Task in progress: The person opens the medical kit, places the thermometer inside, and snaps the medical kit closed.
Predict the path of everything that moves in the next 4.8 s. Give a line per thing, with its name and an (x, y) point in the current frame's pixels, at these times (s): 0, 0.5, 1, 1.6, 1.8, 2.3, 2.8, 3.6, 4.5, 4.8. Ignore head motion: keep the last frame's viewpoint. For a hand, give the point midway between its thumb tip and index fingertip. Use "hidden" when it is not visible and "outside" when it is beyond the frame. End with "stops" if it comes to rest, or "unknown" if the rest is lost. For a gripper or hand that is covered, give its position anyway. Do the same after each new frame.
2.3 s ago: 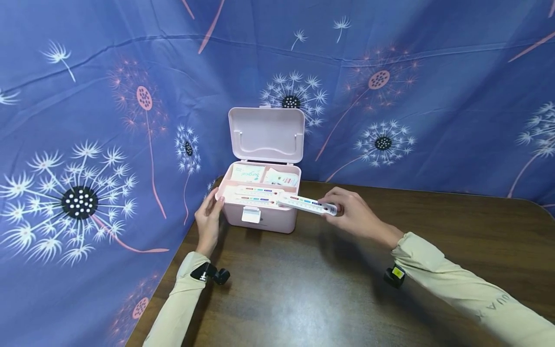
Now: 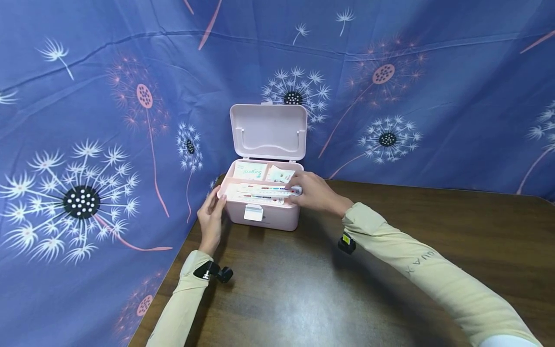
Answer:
thermometer in clear plastic case: (274, 191) (267, 189) (262, 192) (261, 190) (260, 192) (265, 192) stops
left hand: (225, 192) (225, 192) (225, 192) (226, 192) (226, 192) (224, 184) (225, 158) (228, 125) (234, 109) (233, 108)
right hand: (291, 195) (286, 194) (281, 197) (280, 198) (281, 198) (294, 190) (308, 167) (313, 131) (309, 114) (309, 116)

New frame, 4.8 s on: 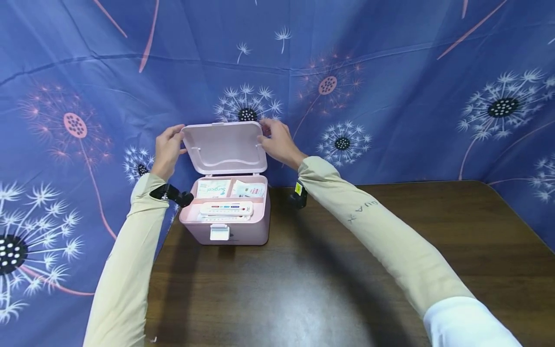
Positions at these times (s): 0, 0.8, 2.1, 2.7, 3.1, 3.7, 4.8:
pink medical kit with hinged lid: (226, 193) (225, 196) (224, 200) (224, 201) (224, 202) stops
left hand: (185, 126) (177, 135) (173, 155) (172, 163) (172, 166) (172, 168) (171, 176)
right hand: (262, 129) (257, 137) (254, 153) (253, 161) (253, 164) (253, 168) (254, 177)

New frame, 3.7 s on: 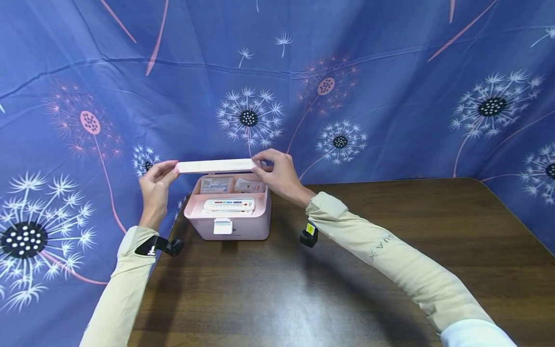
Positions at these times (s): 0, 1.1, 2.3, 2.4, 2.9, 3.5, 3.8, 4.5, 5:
left hand: (178, 164) (178, 172) (179, 180) (179, 180) (179, 184) (180, 187) (180, 189) (182, 194) (184, 199)
right hand: (256, 164) (256, 172) (257, 180) (257, 181) (257, 185) (258, 189) (258, 191) (259, 198) (258, 203)

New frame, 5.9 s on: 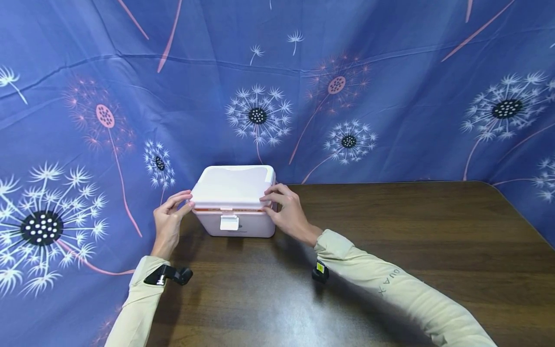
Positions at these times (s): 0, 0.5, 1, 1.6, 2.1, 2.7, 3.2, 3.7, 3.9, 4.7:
left hand: (194, 199) (195, 201) (197, 203) (210, 222) (225, 227) (224, 221) (224, 216) (226, 218) (227, 218) (231, 217)

